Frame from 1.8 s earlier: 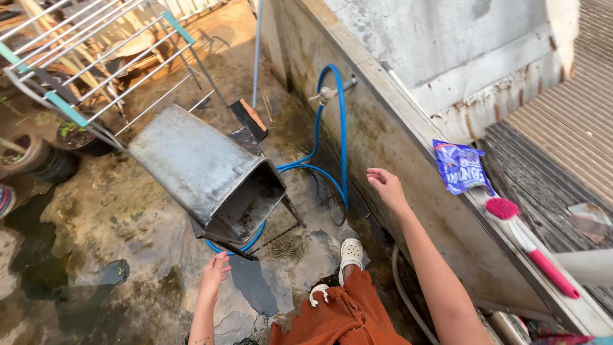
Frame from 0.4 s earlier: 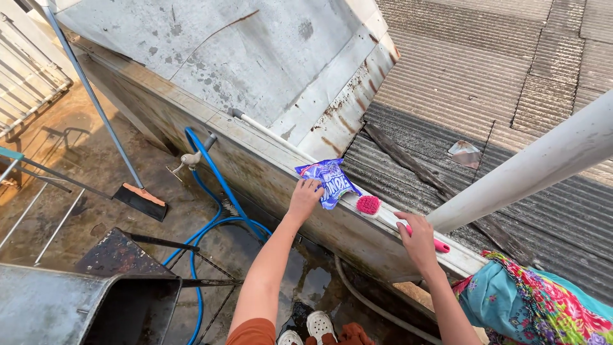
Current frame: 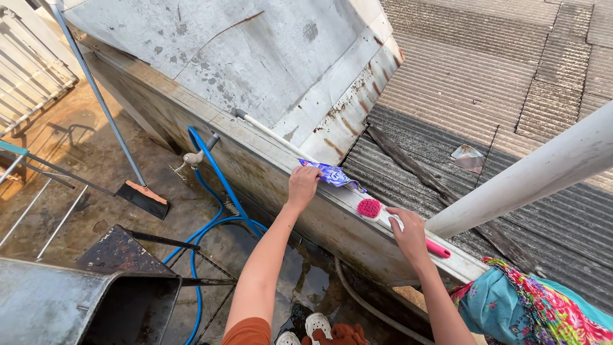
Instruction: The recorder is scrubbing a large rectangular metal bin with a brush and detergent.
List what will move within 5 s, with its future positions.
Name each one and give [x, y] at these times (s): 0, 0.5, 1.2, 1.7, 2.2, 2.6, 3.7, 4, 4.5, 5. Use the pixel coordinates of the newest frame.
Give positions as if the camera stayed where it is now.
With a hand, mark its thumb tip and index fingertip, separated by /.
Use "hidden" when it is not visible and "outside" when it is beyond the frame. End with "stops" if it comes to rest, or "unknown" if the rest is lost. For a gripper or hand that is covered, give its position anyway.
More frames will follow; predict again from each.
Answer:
purple detergent pouch: [330, 175] [312, 181] [84, 280] outside [14, 320] [27, 304] outside outside [5, 344] outside
left hand: [320, 177]/[320, 175] [301, 162]/[298, 158] [120, 265]/[128, 239] [48, 291]/[70, 262] [55, 285]/[73, 252] [70, 275]/[83, 246] [116, 280]/[132, 257] [114, 322]/[120, 303] outside outside
right hand: [390, 218]/[388, 209] [323, 220]/[328, 198] [129, 237]/[127, 221] outside [13, 291]/[10, 274] [26, 283]/[22, 265] [14, 291]/[18, 269] [39, 292]/[37, 275] [59, 285]/[58, 271] [80, 272]/[75, 267]

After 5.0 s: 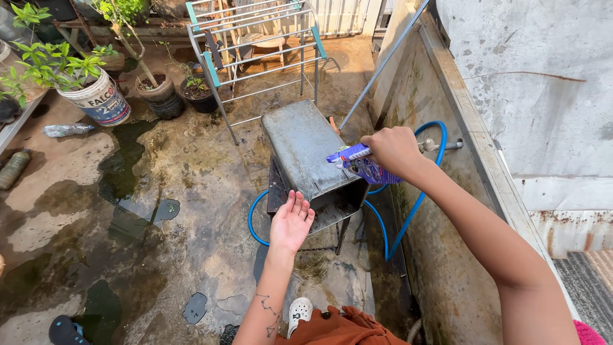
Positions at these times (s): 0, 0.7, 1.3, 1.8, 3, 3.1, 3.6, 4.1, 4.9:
purple detergent pouch: [366, 164] [493, 170] [554, 243] [542, 256] [550, 262] stops
pink and white scrub brush: [588, 334] [588, 334] [588, 334] [588, 334] outside outside outside [375, 150] [333, 122]
left hand: [290, 200]/[292, 193] [338, 195]/[343, 191] [379, 211]/[384, 208] [376, 215]/[381, 213] [393, 223]/[400, 222] [393, 223]/[399, 223] [367, 219]/[375, 218] [292, 213]/[299, 210] [288, 217]/[292, 213]
right hand: [369, 155]/[370, 150] [487, 175]/[485, 163] [534, 241]/[535, 233] [531, 262]/[546, 263] outside outside [566, 312]/[592, 305] [400, 166]/[399, 156] [346, 132]/[347, 128]

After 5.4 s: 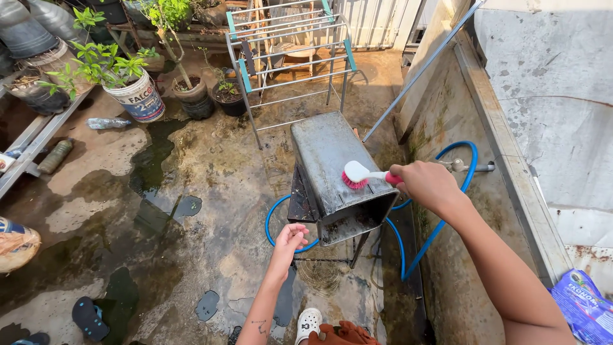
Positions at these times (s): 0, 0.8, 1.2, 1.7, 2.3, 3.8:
pink and white scrub brush: [375, 175] [346, 181] [351, 198] [333, 177] [331, 162] [332, 173]
left hand: [301, 233]/[304, 228] [314, 234]/[310, 223] [316, 230]/[311, 227] stops
right hand: [397, 186]/[396, 179] [368, 191]/[365, 186] [375, 214]/[373, 205] [354, 193]/[349, 185] [347, 175]/[345, 168] [352, 191]/[350, 181]

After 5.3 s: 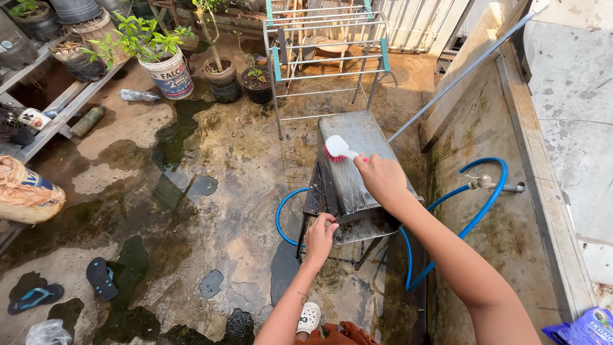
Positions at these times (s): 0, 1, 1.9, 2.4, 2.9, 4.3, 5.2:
pink and white scrub brush: [351, 154] [354, 175] [354, 188] [341, 126] [345, 134] [330, 133] [349, 109]
right hand: [366, 166]/[363, 159] [375, 188]/[369, 178] [379, 204]/[370, 190] [355, 130]/[354, 131] [356, 136]/[354, 139] [339, 135]/[341, 139] [357, 114]/[356, 113]

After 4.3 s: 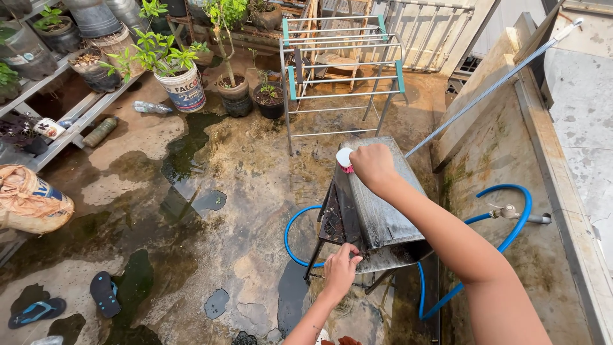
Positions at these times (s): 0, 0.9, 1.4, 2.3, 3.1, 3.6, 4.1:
pink and white scrub brush: [352, 159] [372, 135] [381, 164] [360, 137] [350, 140] [397, 155] [381, 153]
right hand: [362, 162]/[363, 166] [380, 139]/[379, 138] [389, 166]/[391, 167] [369, 142]/[367, 143] [359, 142]/[357, 143] [404, 158]/[408, 158] [397, 168]/[398, 160]

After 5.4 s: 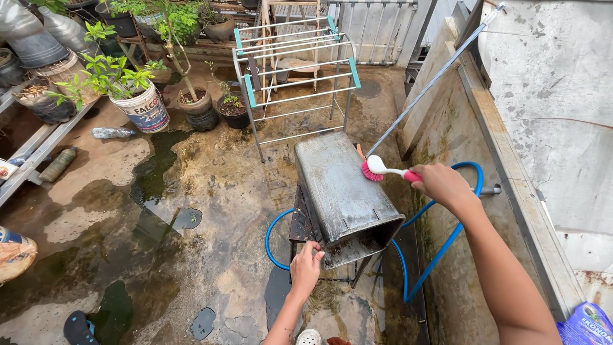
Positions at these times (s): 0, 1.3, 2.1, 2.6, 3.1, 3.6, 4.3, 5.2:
pink and white scrub brush: [395, 172] [359, 142] [372, 147] [346, 129] [380, 166] [357, 139] [353, 133] [408, 195]
right hand: [410, 185]/[410, 173] [372, 153]/[369, 141] [388, 155]/[386, 143] [356, 142]/[358, 134] [396, 174]/[393, 166] [368, 151]/[369, 144] [365, 147]/[367, 140] [430, 220]/[428, 202]

